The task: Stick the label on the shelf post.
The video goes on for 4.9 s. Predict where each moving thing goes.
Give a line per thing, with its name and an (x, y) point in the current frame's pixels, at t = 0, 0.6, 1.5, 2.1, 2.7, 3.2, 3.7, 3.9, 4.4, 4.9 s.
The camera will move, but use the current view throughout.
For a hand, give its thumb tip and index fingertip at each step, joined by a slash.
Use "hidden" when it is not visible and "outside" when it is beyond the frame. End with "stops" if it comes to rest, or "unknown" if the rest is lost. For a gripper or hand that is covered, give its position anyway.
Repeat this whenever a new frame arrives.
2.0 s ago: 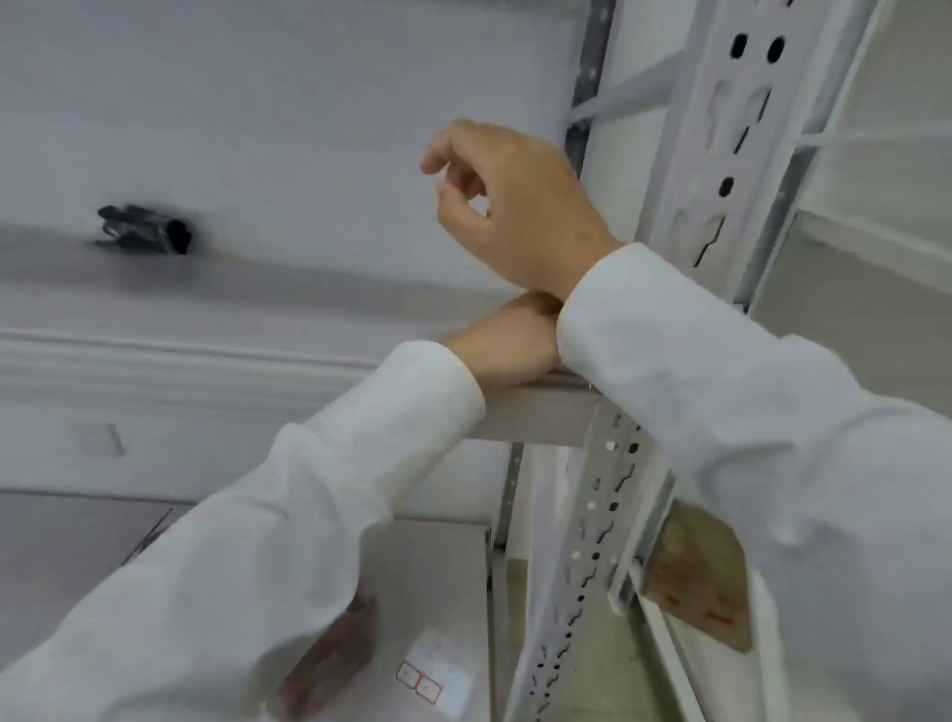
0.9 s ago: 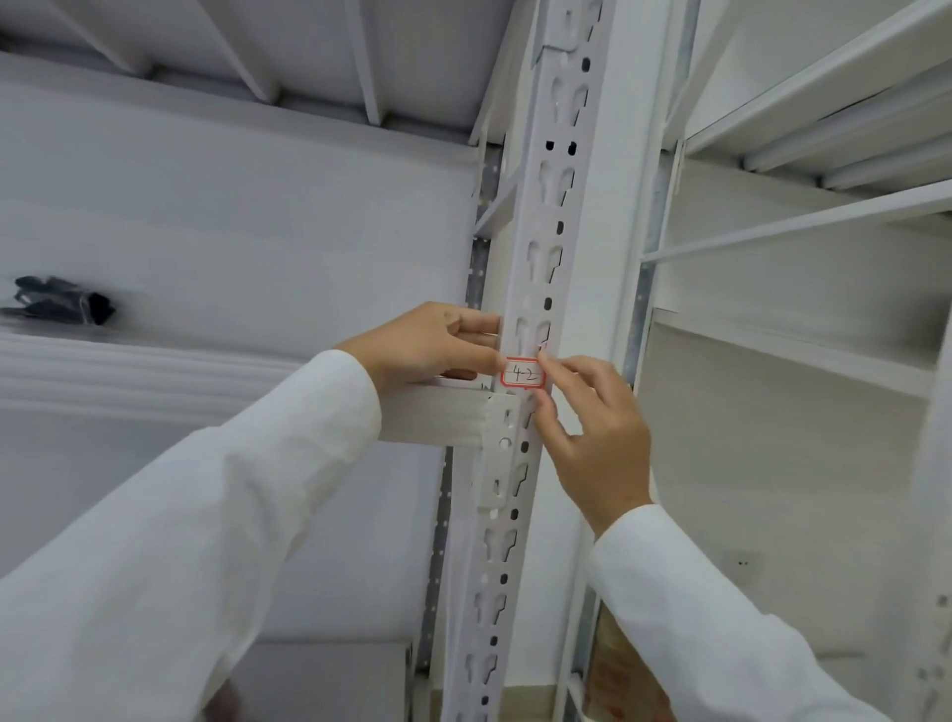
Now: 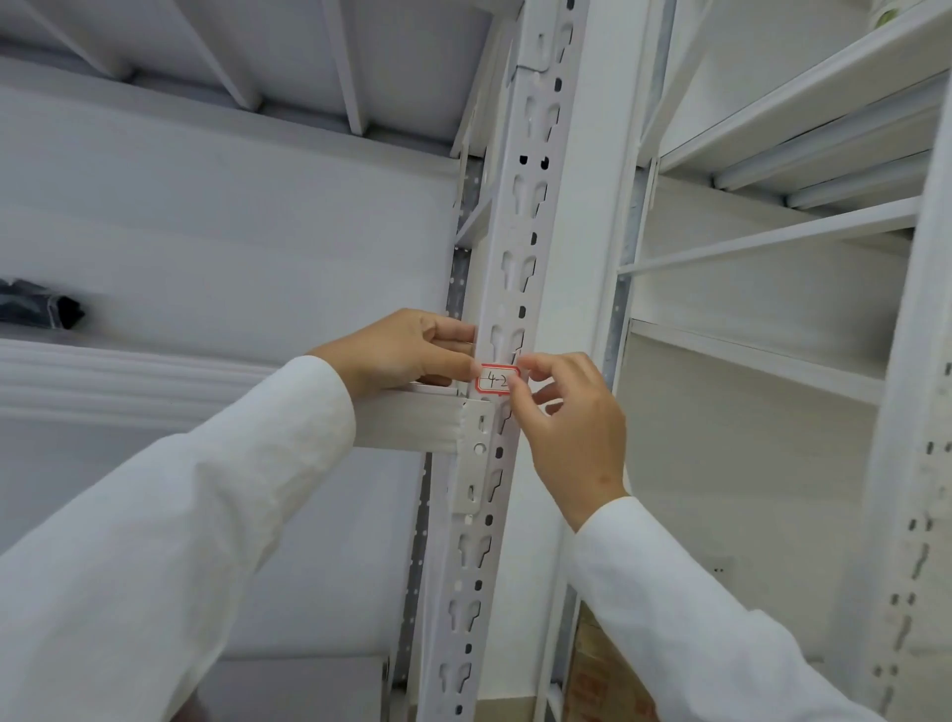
left hand: (479, 374)/(494, 344) (481, 372)/(497, 342) (482, 371)/(498, 344) (482, 371)/(498, 344) (480, 373)/(496, 341) (451, 338)/(490, 343) stops
right hand: (513, 372)/(514, 364) (507, 374)/(511, 372) (511, 375)/(509, 365) (519, 370)/(519, 362) (523, 357)/(519, 365) (489, 370)/(486, 366) (484, 358)/(486, 368) (484, 364)/(492, 367) (487, 352)/(491, 362) (489, 338)/(500, 347)

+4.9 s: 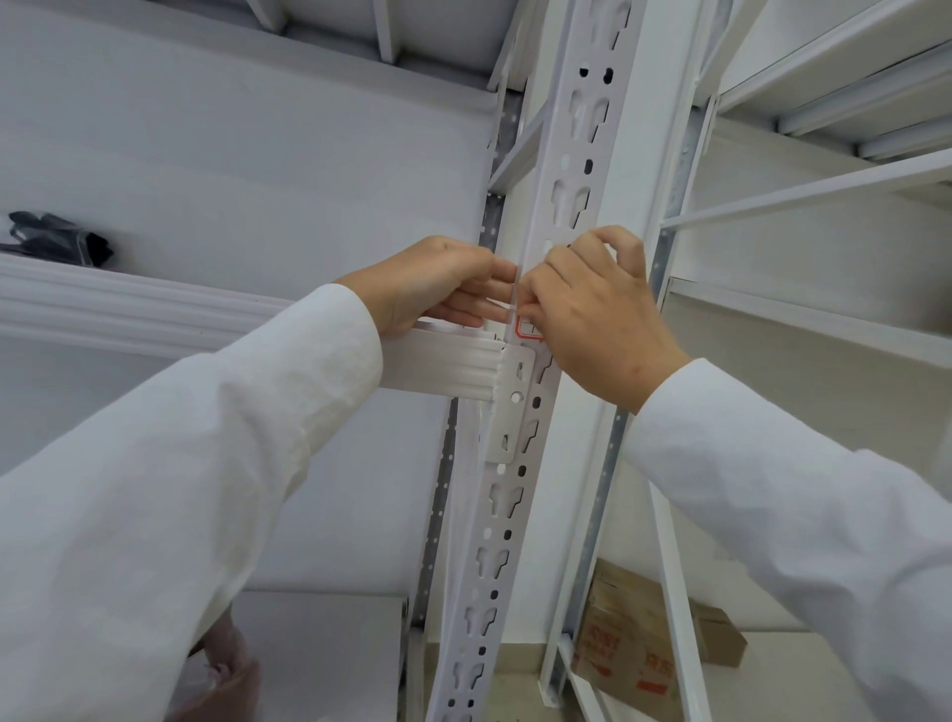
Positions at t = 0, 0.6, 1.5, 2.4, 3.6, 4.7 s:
right hand: (533, 278)/(544, 289) (522, 276)/(536, 290) (525, 296)/(531, 303) (516, 323)/(536, 329) (549, 299)/(541, 279) (568, 301)/(564, 265)

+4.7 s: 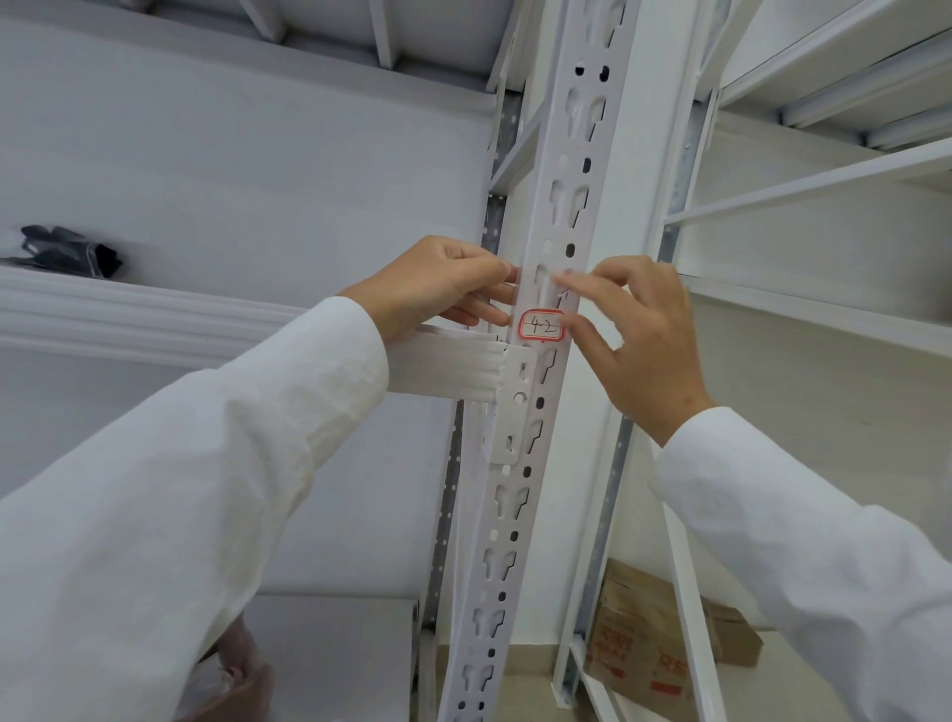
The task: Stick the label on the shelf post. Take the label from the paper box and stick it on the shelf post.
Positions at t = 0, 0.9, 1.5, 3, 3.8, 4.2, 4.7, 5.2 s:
old red-bordered label marked 4-2: (541, 325) (540, 330) (540, 325) (529, 339) (509, 351) (250, 577) (136, 691) hidden
left hand: (503, 272)/(525, 282) (515, 262)/(524, 284) (515, 260)/(526, 284) (513, 258)/(525, 282) (496, 243)/(510, 261) (121, 550)/(155, 543) (73, 677)/(80, 709) (177, 571)/(195, 579)
right hand: (569, 301)/(564, 264) (552, 302)/(558, 311) (562, 316)/(563, 303) (530, 345)/(533, 357) (530, 366)/(532, 378) (276, 580)/(270, 590) (145, 687)/(160, 690) (244, 562)/(247, 574)

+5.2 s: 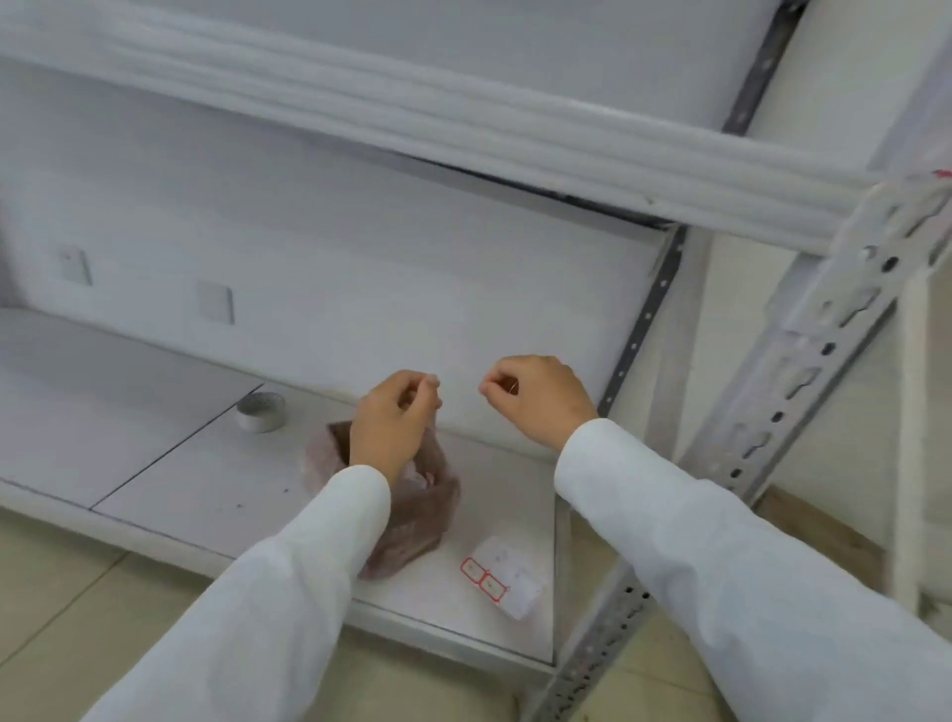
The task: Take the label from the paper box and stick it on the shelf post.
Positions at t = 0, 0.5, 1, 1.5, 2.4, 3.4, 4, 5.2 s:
left hand: (433, 377)/(444, 388) (920, 183)/(903, 119) (888, 187)/(900, 126) (874, 188)/(907, 127) (941, 187)/(927, 139) (394, 424)/(397, 421) (414, 418)/(418, 430) (905, 143)/(854, 180)
right hand: (485, 382)/(484, 394) outside outside outside outside (488, 385)/(473, 393) (513, 451)/(506, 458) outside

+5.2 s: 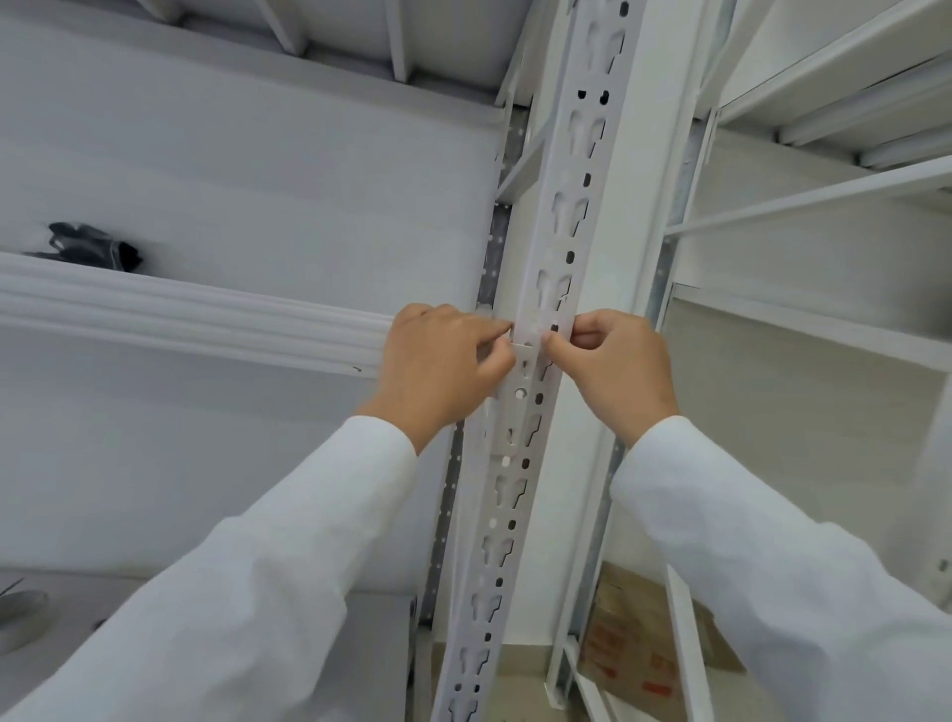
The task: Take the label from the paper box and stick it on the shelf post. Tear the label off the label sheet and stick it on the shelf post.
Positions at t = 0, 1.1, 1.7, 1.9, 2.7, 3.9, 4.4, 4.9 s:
left hand: (500, 328)/(502, 343) (508, 330)/(515, 324) (506, 334)/(513, 327) (504, 334)/(512, 327) (503, 335)/(511, 326) (391, 502)/(409, 501) (240, 660)/(243, 670) (239, 660)/(246, 665)
right hand: (544, 327)/(551, 332) (549, 320)/(562, 327) (544, 340)/(559, 351) (546, 338)/(574, 357) (548, 287)/(568, 291) (481, 416)/(474, 423) (318, 719)/outside outside

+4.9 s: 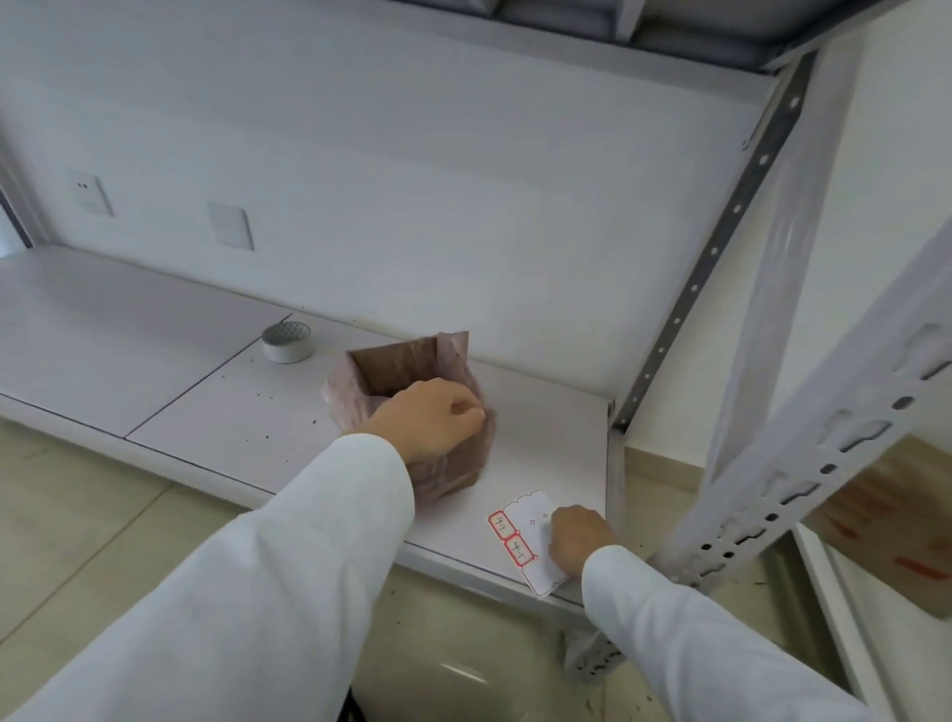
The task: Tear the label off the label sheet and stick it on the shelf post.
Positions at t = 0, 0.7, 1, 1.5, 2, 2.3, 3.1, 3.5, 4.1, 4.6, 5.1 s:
white label sheet: (533, 542) (526, 490) (629, 453) (639, 435) (623, 438) (595, 435) (530, 514) (573, 554) (573, 554) hidden hidden
new red-bordered label: (519, 549) (577, 478) (621, 424) (609, 410) (588, 422) (554, 385) (507, 379) (633, 312) hidden hidden hidden
left hand: (480, 410)/(484, 417) (536, 470)/(538, 454) (621, 433)/(614, 420) (625, 416)/(617, 407) (581, 406)/(594, 428) (536, 377)/(543, 400) (489, 359)/(496, 372) (643, 308)/(643, 351) outside outside outside
right hand: (550, 535)/(555, 526) (522, 484)/(522, 493) (614, 433)/(597, 430) (622, 416)/(598, 408) (611, 425)/(588, 417) (601, 438)/(579, 442) (515, 528)/(512, 489) (635, 289)/(620, 229) unknown

